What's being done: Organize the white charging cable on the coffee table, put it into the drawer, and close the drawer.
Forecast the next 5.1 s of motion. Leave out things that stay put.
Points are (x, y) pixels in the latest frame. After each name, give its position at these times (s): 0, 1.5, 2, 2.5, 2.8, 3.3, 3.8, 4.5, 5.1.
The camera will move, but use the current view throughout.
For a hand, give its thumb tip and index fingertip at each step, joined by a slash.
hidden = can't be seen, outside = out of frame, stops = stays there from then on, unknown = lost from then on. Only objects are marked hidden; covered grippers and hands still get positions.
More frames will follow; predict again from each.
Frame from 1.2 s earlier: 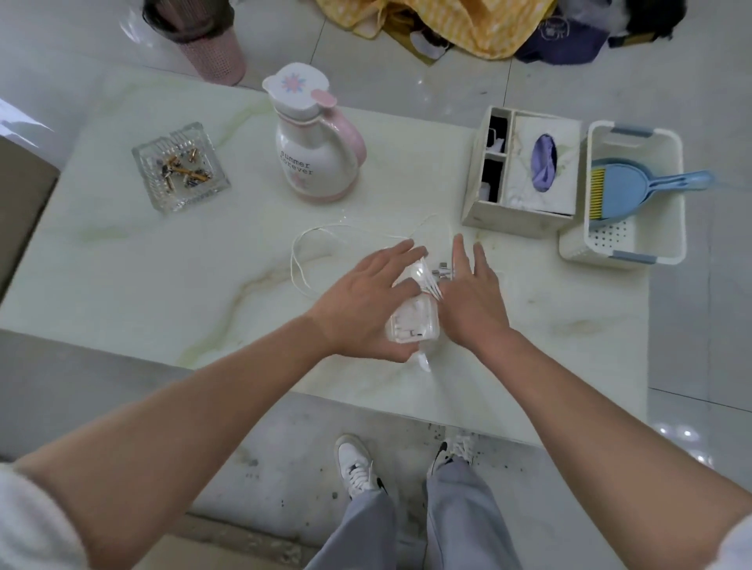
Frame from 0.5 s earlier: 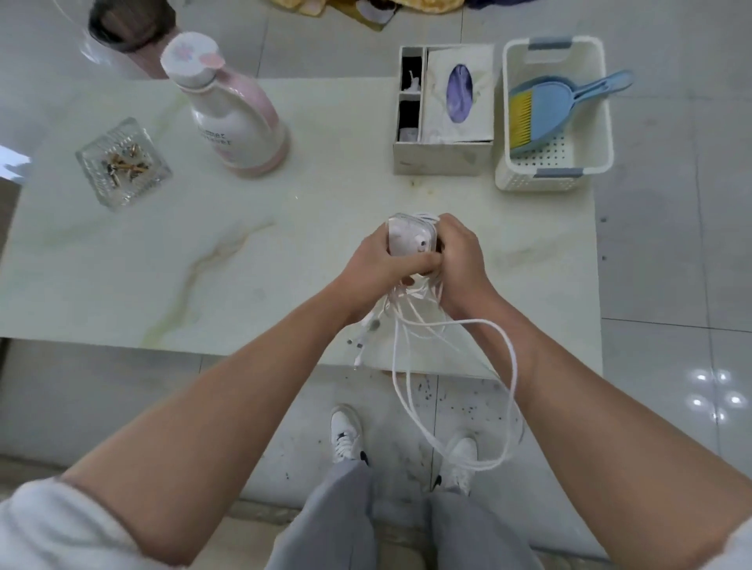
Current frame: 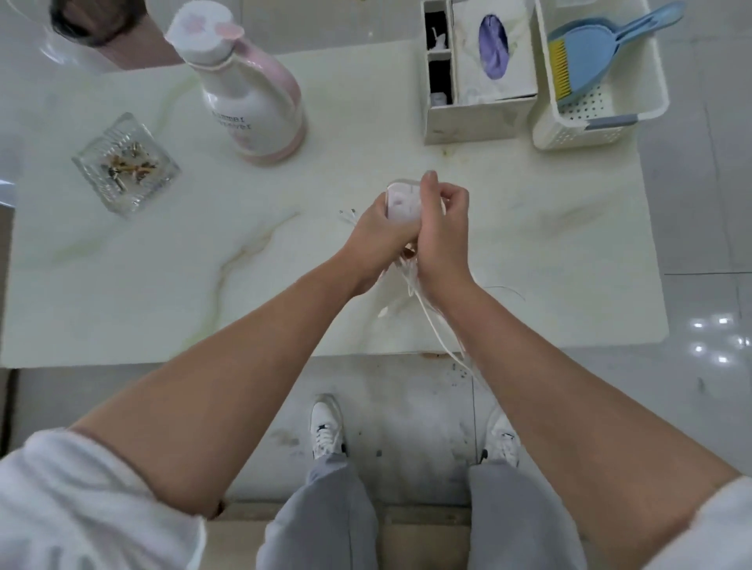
white charging cable bundled with earphone case: (405, 229) (391, 363) (405, 392) (410, 361) (414, 374) (419, 353) (434, 363) (410, 374) (412, 382)
cream wooden drawer with handle: hidden (454, 351) (443, 411) (443, 411) (443, 411) (443, 411) (443, 411) (443, 411) (444, 402)
left hand: (428, 228)/(427, 215) (405, 375)/(399, 356) (417, 407)/(414, 377) (418, 354)/(417, 352) (424, 346)/(427, 353) (408, 340)/(412, 349) (430, 366)/(414, 367) (364, 372)/(359, 386) (402, 379)/(381, 389)
right hand: (421, 174)/(421, 192) (442, 369)/(436, 370) (426, 394)/(424, 404) (429, 382)/(433, 384) (405, 408)/(416, 402) (487, 352)/(496, 349) (470, 382)/(478, 346) (422, 389)/(423, 388) (422, 424)/(420, 407)

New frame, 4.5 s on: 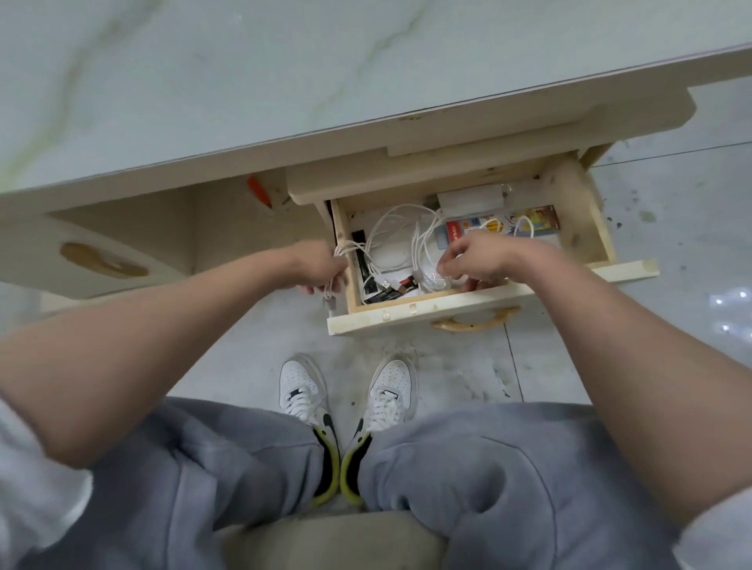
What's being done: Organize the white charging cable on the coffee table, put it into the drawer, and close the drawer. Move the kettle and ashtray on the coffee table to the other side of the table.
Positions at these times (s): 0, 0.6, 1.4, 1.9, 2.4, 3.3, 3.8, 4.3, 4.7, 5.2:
cream wooden drawer with handle: (472, 286) (477, 283) (459, 205) (436, 210) (436, 210) hidden hidden hidden hidden hidden
left hand: (346, 258)/(340, 283) (405, 248)/(372, 264) (348, 94)/(386, 75) (345, 86)/(377, 82) outside outside outside outside outside outside
right hand: (438, 268)/(440, 273) (448, 324)/(440, 299) (436, 221)/(435, 219) (354, 190)/(355, 209) outside outside outside outside outside outside

